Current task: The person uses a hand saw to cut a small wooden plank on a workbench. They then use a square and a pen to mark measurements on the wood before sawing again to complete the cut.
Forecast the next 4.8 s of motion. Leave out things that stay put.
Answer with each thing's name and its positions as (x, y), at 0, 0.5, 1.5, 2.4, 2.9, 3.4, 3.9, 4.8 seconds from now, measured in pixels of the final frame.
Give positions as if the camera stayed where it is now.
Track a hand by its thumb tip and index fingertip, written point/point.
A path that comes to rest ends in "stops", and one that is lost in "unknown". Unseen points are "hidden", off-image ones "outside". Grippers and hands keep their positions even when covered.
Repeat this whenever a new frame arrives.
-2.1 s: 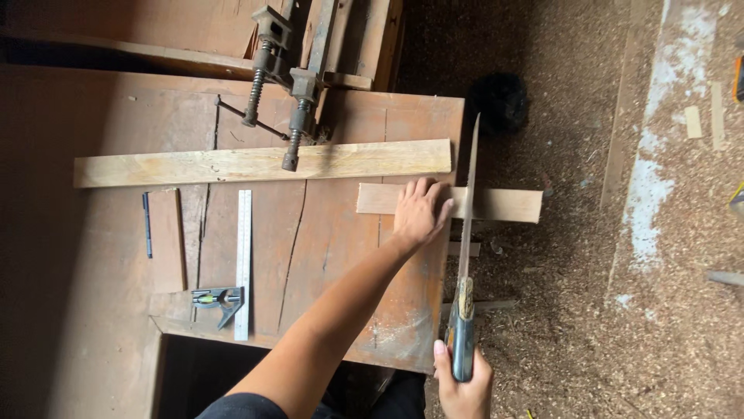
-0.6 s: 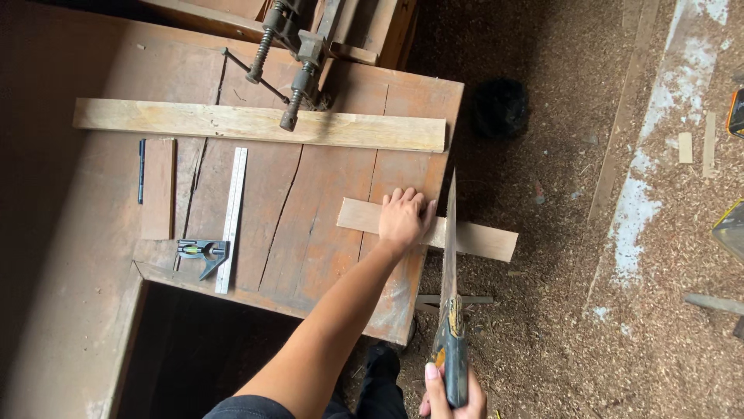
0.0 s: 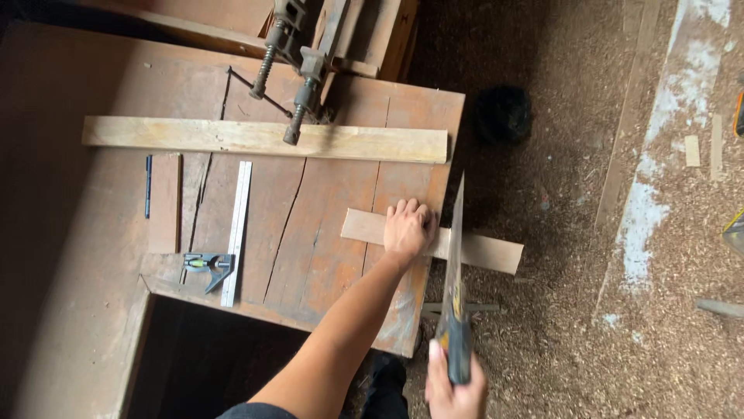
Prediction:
hand saw with black and yellow handle: (455, 289) (460, 261) (457, 245) (458, 251) (456, 270) (452, 284) (450, 304) (460, 234)
right hand: (434, 351)/(434, 353) (446, 316)/(444, 334) (436, 287)/(435, 301) (435, 298)/(434, 309) (432, 331)/(430, 339) (428, 344)/(429, 348) (429, 370)/(441, 361) (439, 272)/(440, 285)

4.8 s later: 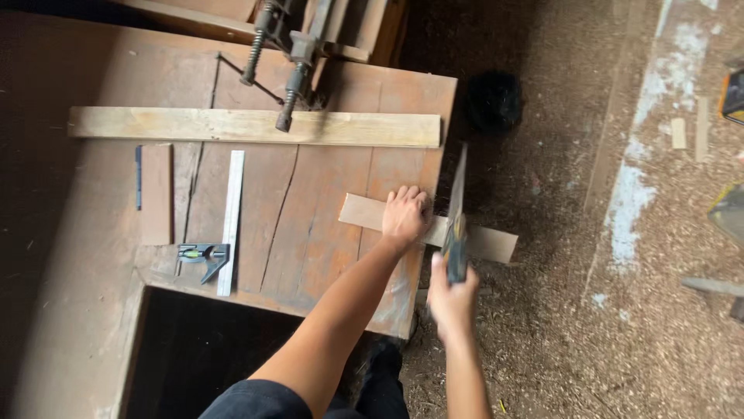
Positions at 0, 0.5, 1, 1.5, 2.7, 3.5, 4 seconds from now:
hand saw with black and yellow handle: (456, 223) (459, 219) (455, 224) (459, 234) (466, 217) (449, 276) (454, 265)
right hand: (435, 261)/(437, 274) (436, 260)/(434, 271) (430, 262)/(428, 273) (441, 280)/(439, 291) (446, 258)/(445, 267) (424, 338)/(426, 347) (428, 327)/(430, 339)

